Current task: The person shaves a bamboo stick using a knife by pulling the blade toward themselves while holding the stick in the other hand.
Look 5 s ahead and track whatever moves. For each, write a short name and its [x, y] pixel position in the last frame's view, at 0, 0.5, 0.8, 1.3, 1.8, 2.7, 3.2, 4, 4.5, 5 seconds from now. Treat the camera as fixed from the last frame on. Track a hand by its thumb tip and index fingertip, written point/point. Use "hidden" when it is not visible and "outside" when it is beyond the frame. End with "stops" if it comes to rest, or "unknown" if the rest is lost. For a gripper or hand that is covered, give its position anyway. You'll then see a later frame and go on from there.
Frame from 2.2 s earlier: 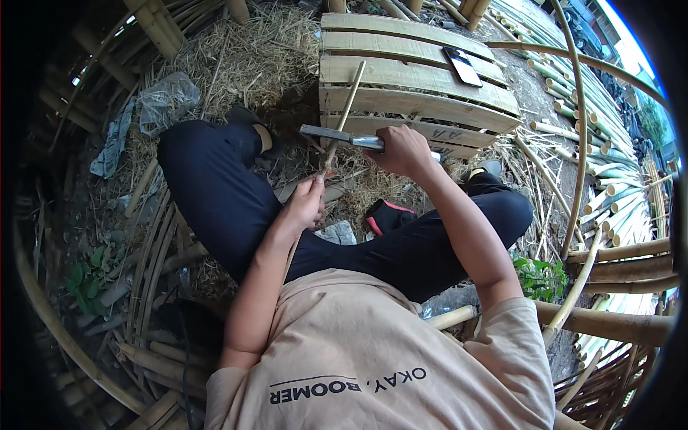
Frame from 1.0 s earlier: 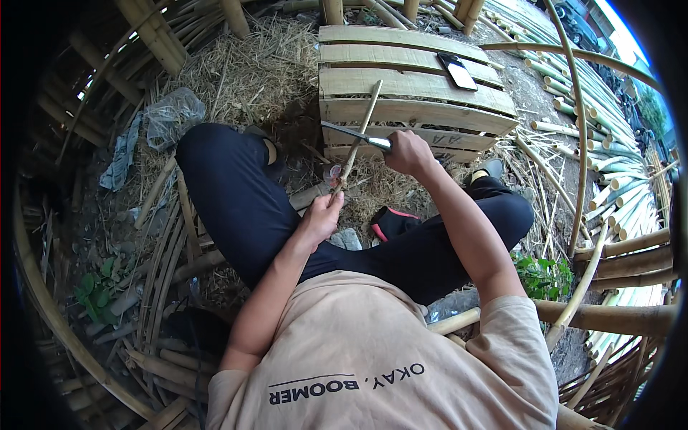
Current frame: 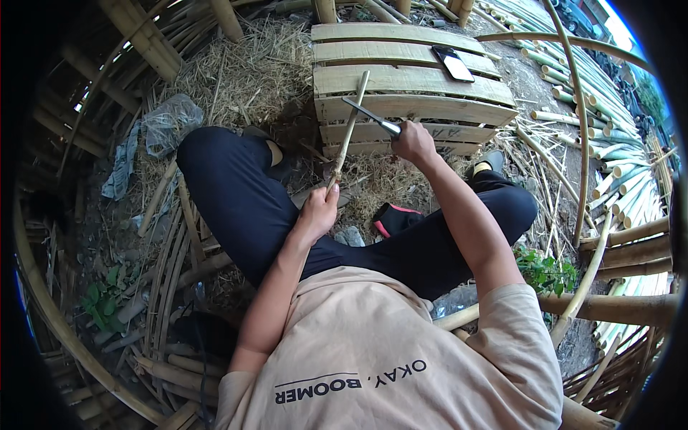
metal-handled knife: [385, 124] [374, 133] [375, 125] [380, 119] [375, 123] [376, 125] [375, 119] [383, 118] [372, 124] [379, 111]

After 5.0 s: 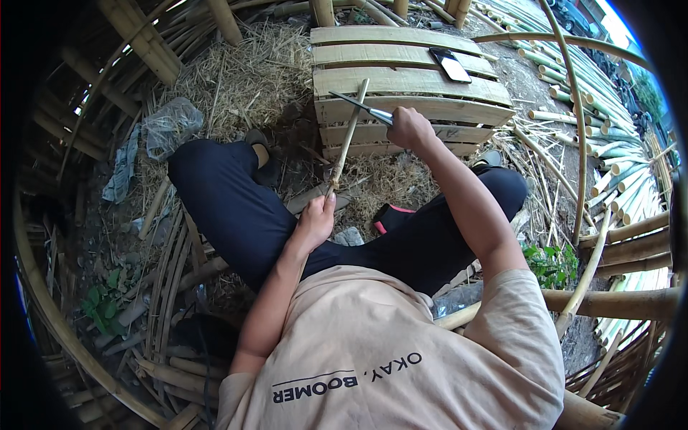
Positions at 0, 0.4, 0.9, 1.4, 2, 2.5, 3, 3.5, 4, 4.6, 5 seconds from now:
metal-handled knife: [376, 113] [377, 116] [376, 114] [379, 106] [383, 98] [379, 110] [380, 101] [392, 94] [385, 98] [388, 91] [383, 96]
right hand: [393, 132]/[396, 129] [394, 131]/[397, 127] [395, 129]/[397, 125] [398, 121]/[400, 118] [406, 113]/[409, 110] [398, 119]/[403, 117] [407, 108]/[408, 109] [414, 105]/[414, 103] [410, 109]/[410, 103] stops

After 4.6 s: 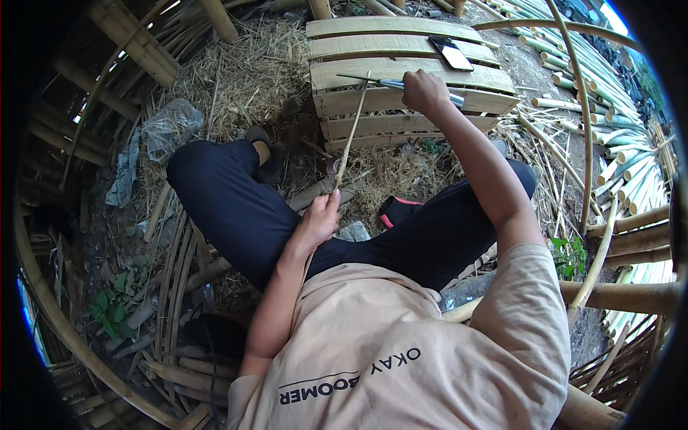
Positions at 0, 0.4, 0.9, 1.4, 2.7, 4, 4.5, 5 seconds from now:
thin bamboo stick: [339, 176] [338, 177] [339, 177] [339, 178] [328, 163] [329, 172] stops
metal-handled knife: [387, 83] [382, 88] [388, 83] [386, 83] [358, 136] [371, 123] stops
left hand: [337, 190]/[334, 209] [336, 191]/[334, 210] [337, 190]/[333, 210] [337, 190]/[333, 211] [329, 175]/[326, 192] [328, 188]/[327, 200] stops
right hand: [410, 98]/[412, 92] [409, 98]/[409, 93] [412, 95]/[412, 91] [410, 86]/[410, 89] [381, 144]/[390, 137] [393, 134]/[395, 132] stops

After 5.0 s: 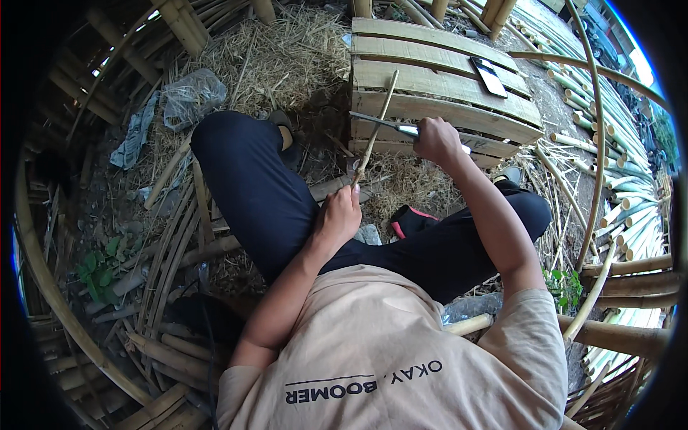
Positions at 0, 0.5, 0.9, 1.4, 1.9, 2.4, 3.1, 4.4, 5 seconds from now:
metal-handled knife: [403, 129] [406, 127] [404, 130] [407, 119] [405, 124] [405, 114] [404, 118] [405, 110] [417, 115]
right hand: [423, 142]/[424, 140] [424, 139]/[425, 137] [423, 141]/[424, 139] [424, 135]/[426, 133] [423, 136]/[423, 134] [426, 130]/[425, 128] [422, 132]/[422, 130] [425, 127]/[426, 123] [430, 132]/[433, 129]

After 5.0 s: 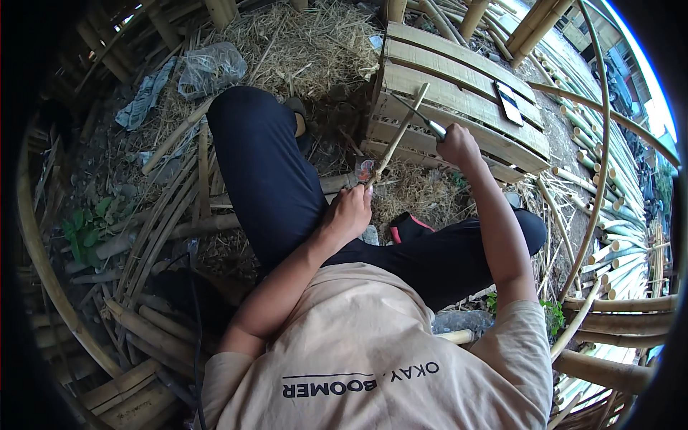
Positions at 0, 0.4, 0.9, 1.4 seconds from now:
metal-handled knife: [432, 125] [433, 123] [418, 133] [430, 120]

